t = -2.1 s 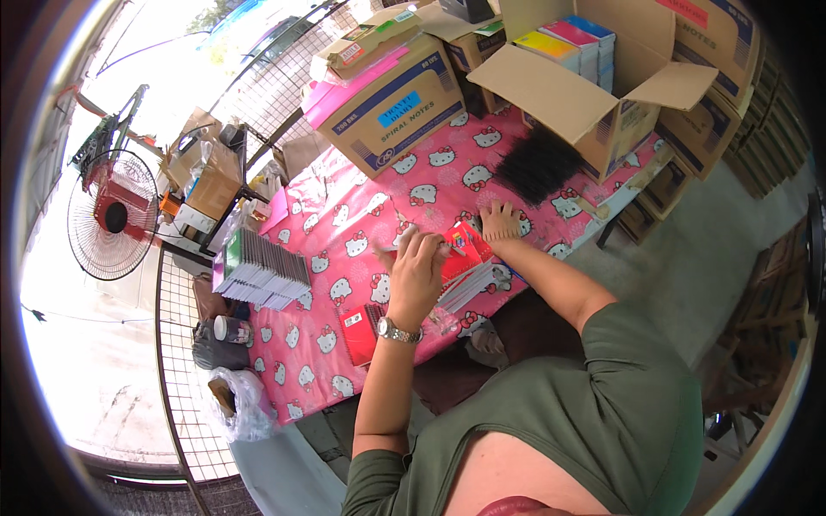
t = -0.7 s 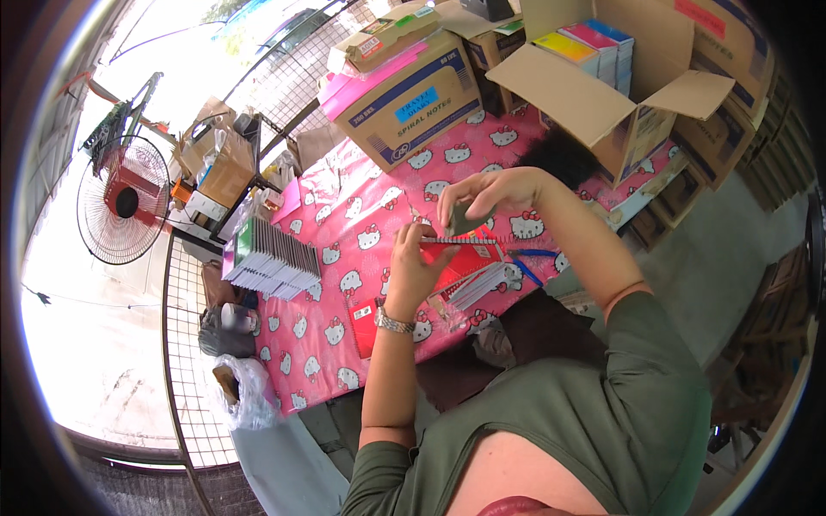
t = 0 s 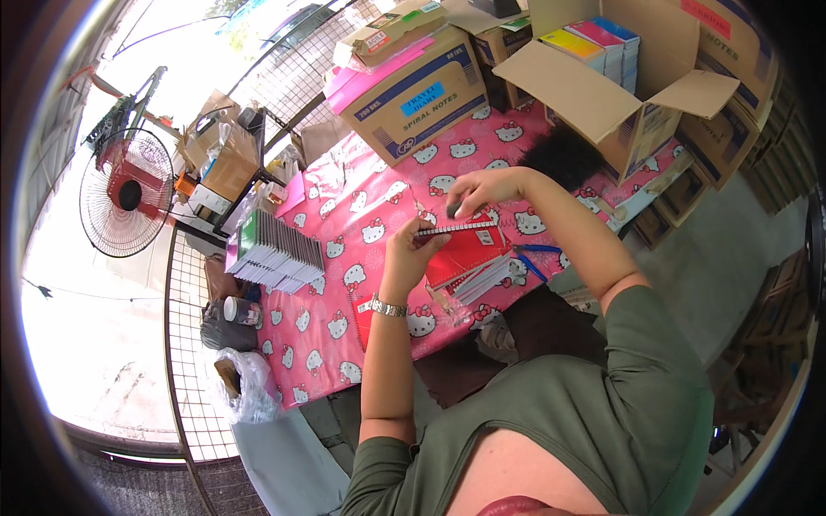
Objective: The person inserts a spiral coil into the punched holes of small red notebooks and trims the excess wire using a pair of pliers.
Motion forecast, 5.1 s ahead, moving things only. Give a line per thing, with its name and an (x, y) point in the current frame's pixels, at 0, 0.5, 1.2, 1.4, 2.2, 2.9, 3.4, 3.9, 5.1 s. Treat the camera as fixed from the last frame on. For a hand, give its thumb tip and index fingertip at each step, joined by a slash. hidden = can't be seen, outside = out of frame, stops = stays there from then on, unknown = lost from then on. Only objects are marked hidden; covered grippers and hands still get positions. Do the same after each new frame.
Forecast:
blue-handled pliers: (525, 254) (529, 260) (438, 263) (434, 276) (526, 264) stops
dark green rubber pad: (456, 208) (517, 216) (517, 216) (517, 216) (517, 216) (517, 216) hidden hidden (471, 229)
small red notebook: (462, 243) (458, 228) (459, 221) (456, 221) (381, 328) (371, 320) stops
small red notebook: (467, 263) (467, 263) (467, 263) (467, 263) (467, 263) (462, 241) (457, 248) stops
black spiral coil: (457, 228) (443, 206) (439, 214) (440, 215) (394, 324) (388, 311) stops
black spiral coil: hidden hidden hidden hidden hidden (535, 161) (493, 216) (491, 228) (498, 245)
left hand: (445, 239)/(433, 232) (428, 225)/(430, 224) (426, 240)/(423, 228) (426, 241)/(424, 230) (372, 302)/(368, 290) (472, 268)/(475, 259) (453, 237)/(451, 227) (469, 245)/(462, 232) (466, 251)/(448, 236)
right hand: (459, 209)/(452, 208) (535, 268)/(536, 237) (461, 279)/(449, 238) (461, 280)/(449, 241) (525, 248)/(521, 231) (538, 160)/(533, 153) (495, 222)/(479, 214) (496, 237)/(474, 218) (483, 232)/(466, 231)

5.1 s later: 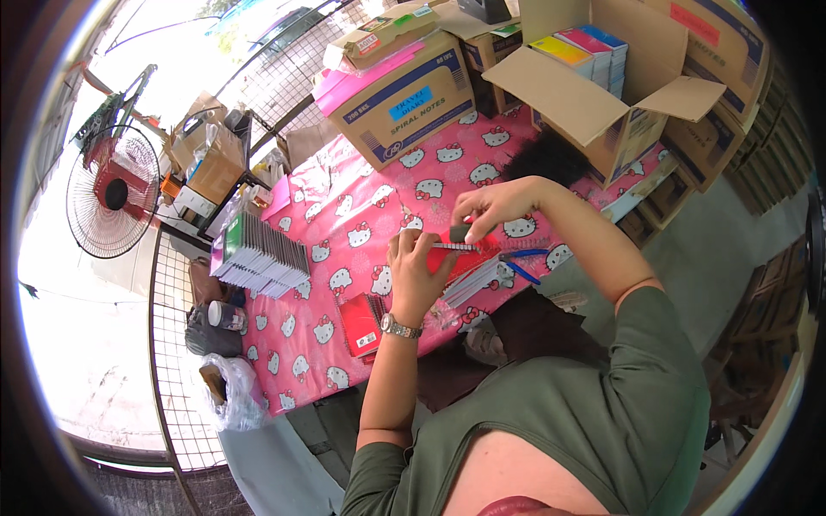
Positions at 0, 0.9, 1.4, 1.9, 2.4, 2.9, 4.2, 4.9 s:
dark green rubber pad: (460, 233) (445, 217) (447, 236) (442, 232) (435, 228) hidden (441, 227) hidden
small red notebook: (447, 254) (449, 253) (443, 264) (425, 269) (426, 272) (426, 268) (454, 259) (445, 239)
black spiral coil: (487, 249) (466, 239) (461, 248) (431, 258) (426, 262) (428, 262) (450, 246) (435, 224)
left hand: (455, 256)/(436, 241) (432, 250)/(419, 237) (430, 262)/(417, 253) (428, 266)/(415, 257) (427, 268)/(418, 258) (430, 268)/(420, 259) (435, 255)/(424, 245) (423, 247)/(416, 247)
right hand: (472, 236)/(454, 235) (448, 229)/(433, 227) (448, 250)/(440, 226) (439, 266)/(445, 242) (444, 270)/(447, 249) (446, 275)/(448, 249) (432, 226)/(437, 230) (454, 208)/(447, 184)

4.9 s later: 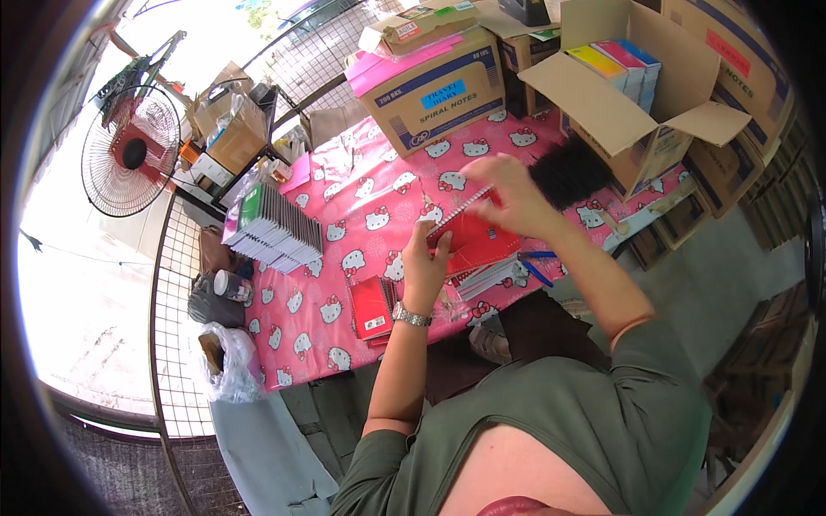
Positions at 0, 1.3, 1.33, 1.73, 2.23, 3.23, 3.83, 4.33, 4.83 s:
blue-handled pliers: (533, 263) (459, 253) (458, 252) (466, 272) (540, 263) (552, 259) stops
small red notebook: (470, 226) (475, 226) (475, 224) (460, 216) (365, 309) stops
small red notebook: (484, 252) (484, 252) (484, 252) (484, 252) (484, 252) (493, 224) (512, 219) (514, 221) (497, 227)
black spiral coil: (461, 210) (466, 211) (466, 210) (453, 208) (382, 306) (384, 300) stops
black spiral coil: hidden hidden hidden hidden hidden (498, 219) (502, 221) (526, 237) (519, 232)
left hand: (443, 234)/(436, 233) (434, 237)/(434, 230) (434, 238)/(434, 229) (430, 244)/(428, 232) (355, 324)/(346, 322) (472, 233)/(467, 222) (482, 230)/(477, 215) (471, 234)/(463, 225) (475, 241)/(458, 230)
right hand: (480, 198)/(475, 173) (468, 270)/(468, 229) (467, 270)/(466, 230) (463, 274)/(452, 258) (536, 236)/(539, 220) (503, 221)/(493, 209) (498, 223)/(487, 200) (497, 238)/(497, 226) (503, 248)/(491, 234)

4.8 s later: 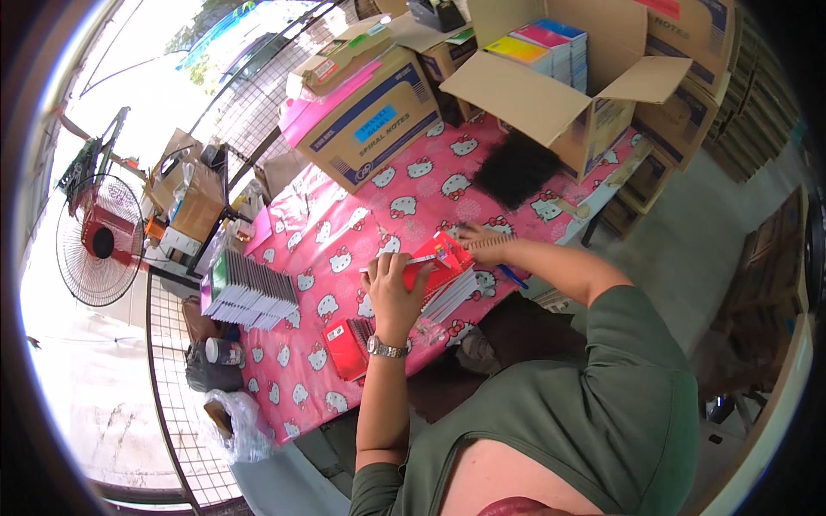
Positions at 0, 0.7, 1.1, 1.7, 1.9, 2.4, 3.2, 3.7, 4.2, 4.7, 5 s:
blue-handled pliers: (512, 275) (512, 275) (512, 275) (512, 275) (512, 275) (512, 275) (512, 275) (512, 275) (504, 252) (407, 285) (406, 290)
dark green rubber pad: (462, 240) (432, 236) (430, 239) (407, 241) (398, 243) (439, 195) hidden hidden (470, 227) stops
small red notebook: (417, 270) (426, 268) (420, 270) (420, 267) (416, 264) (416, 264) (397, 267) (397, 268) (417, 257) (422, 250) (419, 245)
black spiral coil: (474, 246) (467, 257) (445, 260) (418, 255) (411, 255) (405, 250) (383, 261) (379, 266) (404, 235) (404, 246) (403, 244)
left hand: (432, 266)/(413, 258) (433, 270)/(415, 261) (434, 272)/(414, 256) (409, 266)/(394, 255) (402, 266)/(391, 256) (392, 263)/(386, 256) (390, 268)/(371, 255) (393, 267)/(381, 260) (392, 260)/(388, 261) (396, 268)/(391, 262) (399, 274)/(394, 264)
right hand: (471, 259)/(456, 248) (437, 252)/(423, 249) (437, 254)/(424, 249) (407, 233)/(400, 243) (405, 249)/(399, 247) (430, 212)/(444, 201) (397, 258)/(393, 246) (389, 236)/(388, 220) (502, 263)/(504, 235) (425, 293)/(414, 259) (428, 295)/(414, 264)

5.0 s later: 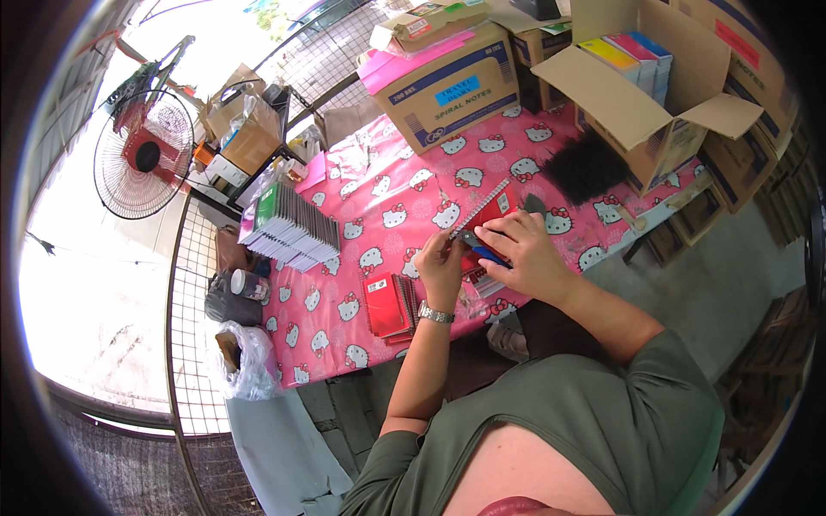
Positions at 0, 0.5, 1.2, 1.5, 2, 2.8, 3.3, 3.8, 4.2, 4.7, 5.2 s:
blue-handled pliers: (481, 250) (494, 255) (556, 248) (572, 251) stops
dark green rubber pad: (534, 205) (534, 205) (534, 205) (534, 205) (534, 205) hidden hidden (517, 219) (500, 212) (491, 213) (486, 201)
small red notebook: (489, 214) (474, 211) (382, 307) stops
small red notebook: (503, 239) (503, 239) (503, 239) (503, 239) (503, 239) (504, 225) (513, 221) (502, 222) (495, 231) (489, 234) (497, 230)
black spiral coil: (480, 206) (469, 203) (398, 302) (401, 299) (402, 297) stops
black spiral coil: hidden hidden hidden (560, 180) (563, 165) (518, 210) (521, 209) (530, 226) (538, 229) (516, 228) (511, 221)
left hand: (456, 241)/(454, 230) (447, 239)/(444, 225) (374, 270)/(372, 266) (371, 283)/(364, 269) (443, 258)/(434, 240) (487, 225)/(483, 215) (499, 226)/(494, 211) (489, 231)/(483, 221) (488, 239)/(477, 224) (492, 237)/(475, 216) (482, 233)/(464, 214)
right hand: (487, 265)/(481, 231) (483, 265)/(477, 235) (558, 254)/(564, 241) (557, 188)/(561, 183) (564, 170)/(560, 158) (514, 217)/(506, 209) (514, 219)/(506, 197) (524, 226)/(518, 212) (518, 220)/(499, 216) (511, 217)/(489, 205) (502, 211)/(477, 205)

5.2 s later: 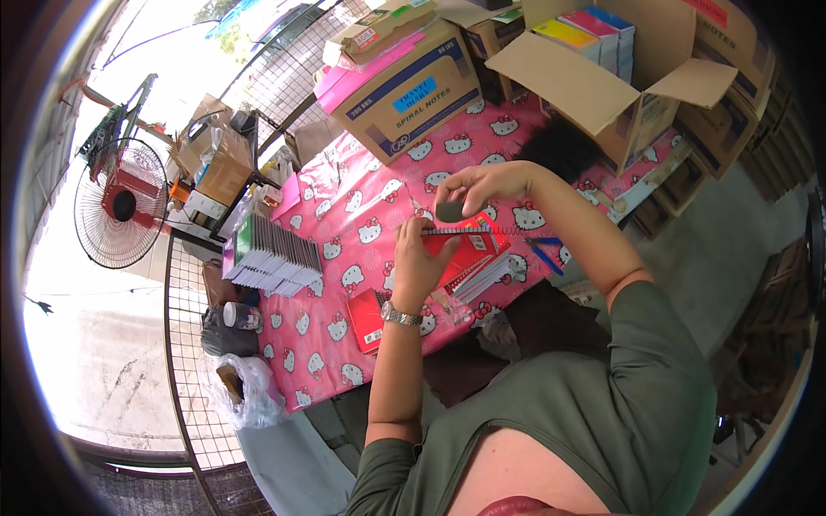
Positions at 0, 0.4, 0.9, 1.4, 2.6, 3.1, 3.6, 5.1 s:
blue-handled pliers: (543, 248) (543, 248) (543, 248) (509, 236) (513, 250) (527, 252) stops
dark green rubber pad: (450, 210) (434, 212) (484, 211) (484, 211) (484, 211) (484, 211) (484, 211) hidden
small red notebook: (460, 243) (454, 245) (454, 238) (458, 228) (363, 319) stops
small red notebook: (467, 262) (467, 262) (467, 262) (467, 262) (467, 262) (448, 250) (448, 256) (456, 244)
black spiral coil: (474, 231) (455, 231) (442, 217) (439, 220) (379, 314) stops
black spiral coil: hidden hidden hidden hidden hidden (514, 173) (507, 209) (478, 226)
left hand: (452, 241)/(432, 225) (435, 240)/(423, 231) (418, 240)/(416, 235) (432, 251)/(424, 245) (349, 333)/(343, 333) (479, 271)/(472, 257) (470, 278)/(474, 264) (459, 242)/(454, 225)
right hand: (466, 219)/(441, 215) (451, 216)/(431, 217) (511, 213)/(520, 194) (520, 246)/(525, 214) (537, 249)/(533, 230) (513, 186)/(514, 174) (506, 219)/(500, 203) (480, 241)/(466, 224)

